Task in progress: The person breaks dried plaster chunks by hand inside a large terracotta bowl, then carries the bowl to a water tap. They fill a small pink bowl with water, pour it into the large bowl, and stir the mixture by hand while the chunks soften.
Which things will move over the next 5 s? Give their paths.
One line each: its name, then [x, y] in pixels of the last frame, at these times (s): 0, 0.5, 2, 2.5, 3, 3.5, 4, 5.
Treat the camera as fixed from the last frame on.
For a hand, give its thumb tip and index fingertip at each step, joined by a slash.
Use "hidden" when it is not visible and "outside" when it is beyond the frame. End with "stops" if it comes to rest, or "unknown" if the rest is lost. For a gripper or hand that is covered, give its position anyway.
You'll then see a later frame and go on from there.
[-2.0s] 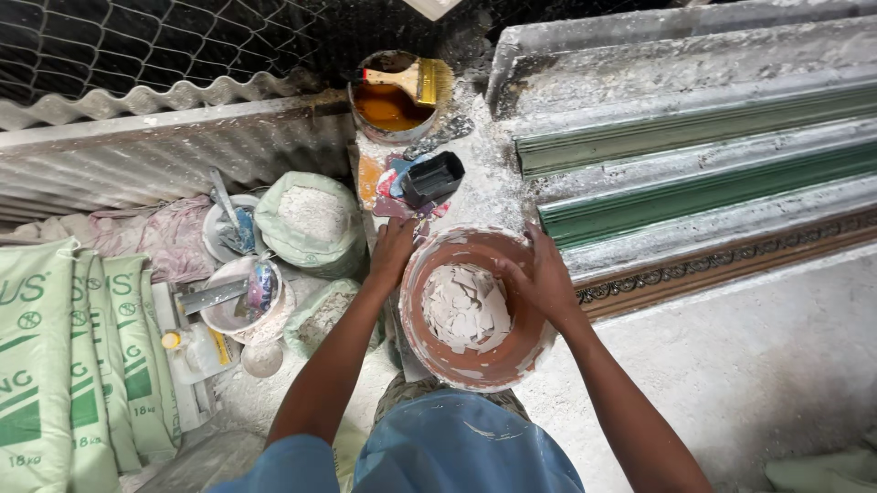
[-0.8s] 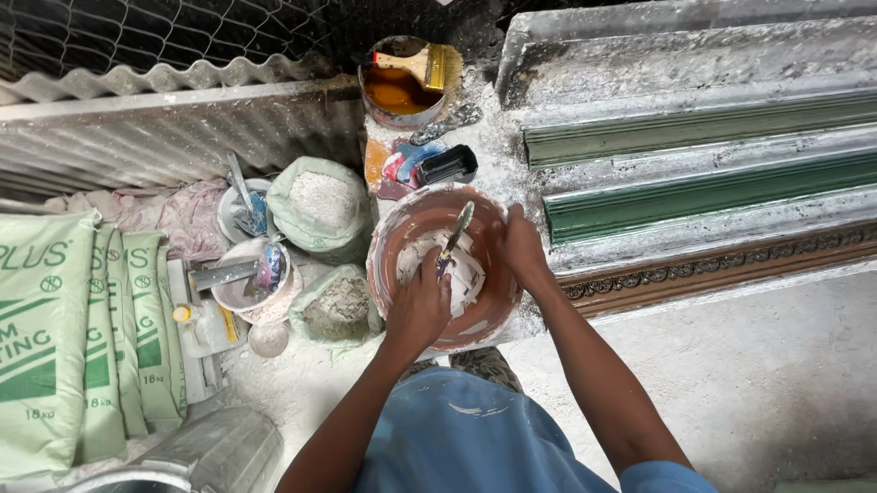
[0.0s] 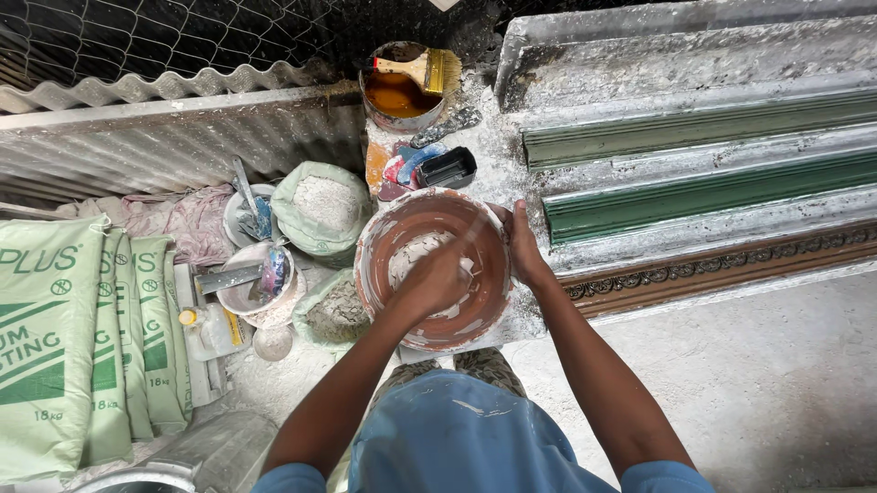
large terracotta bowl: [433, 270] [436, 268] [416, 274] [429, 274] [437, 279] [442, 292] stops
metal scraper with purple handle: [466, 244] [477, 250] [464, 310] [457, 260] [479, 308] [439, 277] [441, 265] [473, 280]
pile of dried plaster chunks: [426, 267] [428, 266] [417, 269] [419, 273] [422, 277] [436, 291] [437, 294] [431, 288]
left hand: [466, 280]/[485, 232] [468, 274]/[492, 228] [452, 314]/[460, 275] [459, 275]/[466, 248] [478, 310]/[493, 289] [438, 307]/[432, 272] [446, 299]/[456, 261] [470, 295]/[484, 283]
right hand: [524, 200]/[486, 203] [543, 200]/[498, 192] [519, 207]/[468, 203] [516, 214]/[479, 206] [505, 214]/[478, 213] [521, 195]/[506, 210] [503, 244]/[495, 238] [514, 244]/[492, 236]

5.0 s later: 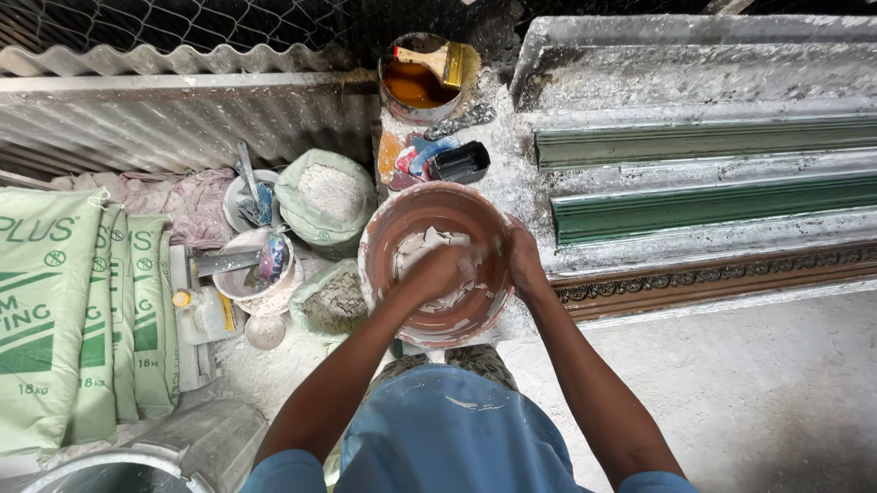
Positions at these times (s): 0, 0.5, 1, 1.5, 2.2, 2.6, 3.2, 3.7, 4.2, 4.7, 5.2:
large terracotta bowl: [437, 264] [441, 277] [442, 276] [444, 267] [438, 266] [440, 265] [439, 268] [433, 273] [438, 276] [429, 272] [417, 264]
metal scraper with purple handle: [473, 257] [472, 278] [474, 247] [486, 277] [487, 257] [486, 284] [478, 284] [472, 289] [482, 299] [483, 277] [449, 216]
left hand: [468, 271]/[483, 262] [461, 284]/[478, 270] [470, 275]/[480, 260] [481, 275]/[490, 267] [479, 266]/[490, 259] [471, 288]/[484, 280] [468, 285]/[480, 278] [459, 284]/[476, 277] [480, 292]/[474, 297] [476, 279]/[489, 262] [457, 249]/[456, 239]
right hand: [515, 226]/[494, 217] [517, 210]/[499, 207] [522, 248]/[507, 234] [517, 219]/[496, 216] [532, 199]/[487, 205] [533, 200]/[498, 208] [524, 240]/[509, 234] [501, 207]/[483, 207] [527, 253]/[500, 244] [511, 227]/[488, 228] [483, 200]/[459, 200]

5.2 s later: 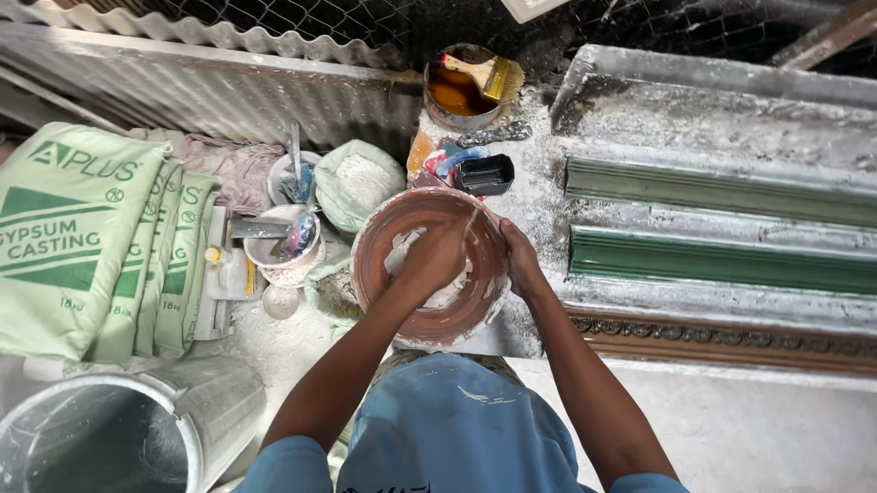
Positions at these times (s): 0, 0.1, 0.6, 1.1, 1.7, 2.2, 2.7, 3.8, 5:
large terracotta bowl: [430, 267] [429, 266] [420, 269] [430, 278] [429, 287] [424, 291] [426, 292] [426, 290] [414, 300]
metal scraper with purple handle: [469, 226] [487, 262] [449, 228] [453, 241] [449, 243] [449, 240] [446, 271] [455, 292] hidden
pile of dried plaster chunks: [425, 266] [418, 258] [410, 272] [423, 285] [422, 297] [421, 297] [421, 298] [418, 259] [420, 272]
left hand: [470, 260]/[471, 250] [471, 259]/[480, 244] [446, 248]/[446, 235] [455, 271]/[459, 266] [463, 273]/[460, 260] [454, 269]/[452, 262] [447, 283]/[443, 263] [460, 280]/[458, 275] [443, 314]/[436, 308]
right hand: [507, 218]/[484, 214] [505, 210]/[479, 210] [487, 185]/[454, 195] [494, 220]/[478, 215] [486, 197]/[455, 211] [482, 199]/[450, 214] [483, 209]/[461, 214] [428, 242]/[407, 219] [419, 252]/[389, 234]

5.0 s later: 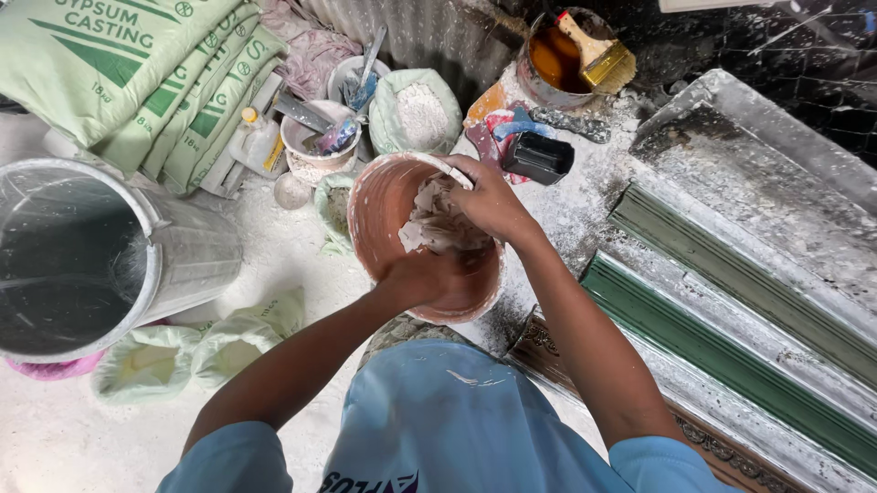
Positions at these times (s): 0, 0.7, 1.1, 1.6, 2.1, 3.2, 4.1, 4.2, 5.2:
pile of dried plaster chunks: [443, 219] [446, 213] [443, 213] [451, 225] [449, 233] [427, 249] [451, 255] [457, 255] [441, 230]
left hand: [444, 268]/[440, 261] [435, 241]/[433, 241] [447, 240]/[444, 242] [442, 227]/[432, 220] [420, 229]/[416, 228] [389, 223]/[389, 221] [428, 224]/[433, 212] [427, 230]/[432, 215] [448, 263]/[447, 261]
right hand: [454, 195]/[434, 163] [458, 192]/[434, 165] [460, 196]/[434, 162] [457, 198]/[432, 166] [456, 197]/[436, 160] [435, 193]/[423, 155] [468, 216]/[468, 178] [478, 219]/[479, 182] [475, 218]/[473, 176]

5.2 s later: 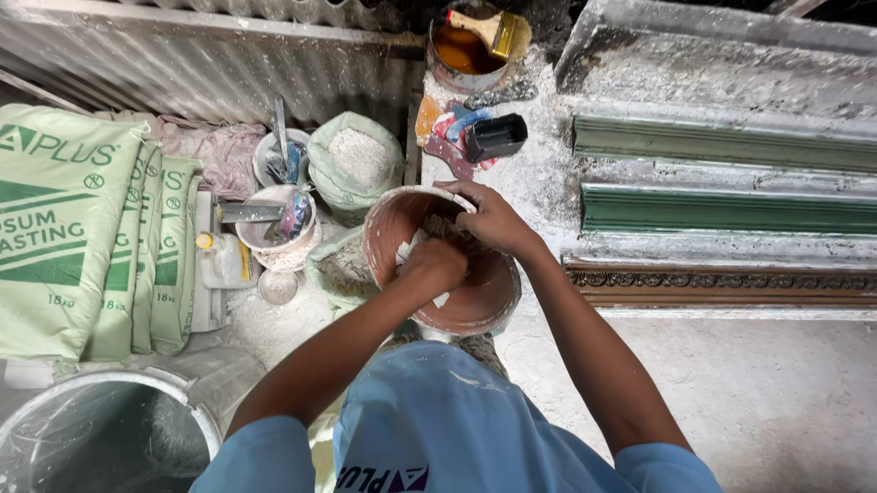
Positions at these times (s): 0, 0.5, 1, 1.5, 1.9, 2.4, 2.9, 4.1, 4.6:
large terracotta bowl: [443, 260] [444, 260] [446, 254] [450, 250] [472, 242] [484, 282] [478, 272] [485, 260] [478, 260]
pile of dried plaster chunks: [432, 248] [428, 256] [436, 243] [458, 272] [466, 259] [456, 260] [459, 255] [462, 248] [478, 261]
left hand: [454, 271]/[451, 270] [459, 288]/[461, 282] [449, 271]/[447, 273] [447, 241]/[445, 247] [457, 255]/[465, 222] [503, 280]/[498, 270] [500, 279]/[495, 287] [515, 267]/[512, 269] [456, 239]/[452, 246]
right hand: [462, 223]/[439, 190] [463, 225]/[437, 194] [467, 218]/[443, 185] [467, 210]/[455, 183] [514, 207]/[507, 184] [526, 246]/[503, 210] [502, 237]/[483, 203] [513, 214]/[505, 191] [504, 212]/[491, 189]

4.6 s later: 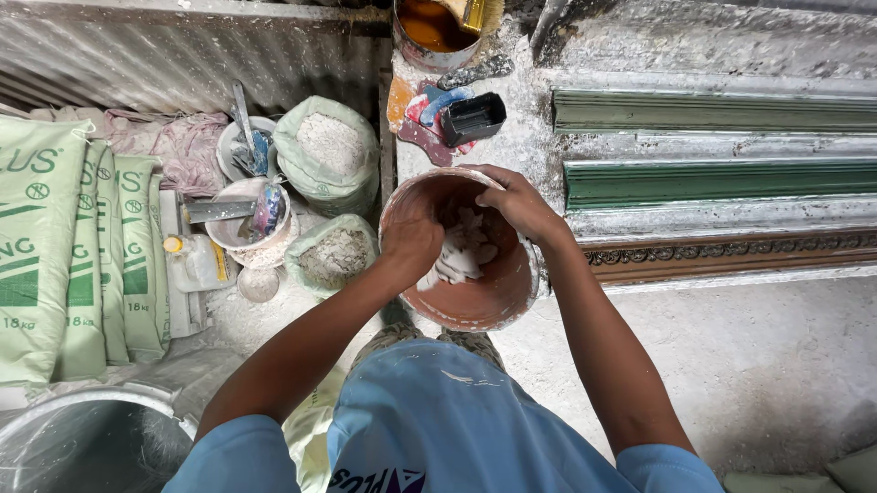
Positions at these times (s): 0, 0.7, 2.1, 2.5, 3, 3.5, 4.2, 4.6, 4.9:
large terracotta bowl: [459, 249] [422, 218] [300, 202] [290, 212] [295, 221] [289, 219] [351, 165] [420, 206] [494, 250]
metal scraper with purple handle: hidden [407, 241] hidden hidden hidden hidden [324, 287] [310, 234] [364, 134]
pile of dried plaster chunks: [459, 249] [397, 200] hidden hidden hidden hidden hidden hidden hidden
left hand: [435, 228]/[431, 236] [406, 255]/[407, 230] [324, 234]/[307, 213] [331, 243]/[296, 218] [330, 242]/[310, 225] [328, 240]/[320, 232] [335, 291]/[330, 295] [321, 246]/[318, 250] [364, 164]/[354, 147]
right hand: [482, 198]/[467, 173] [496, 250]/[489, 174] [370, 241]/[323, 219] [363, 246]/[327, 236] [368, 253]/[335, 253] [367, 253]/[339, 252] [429, 185]/[422, 144] [490, 208]/[480, 190] [556, 249]/[546, 237]

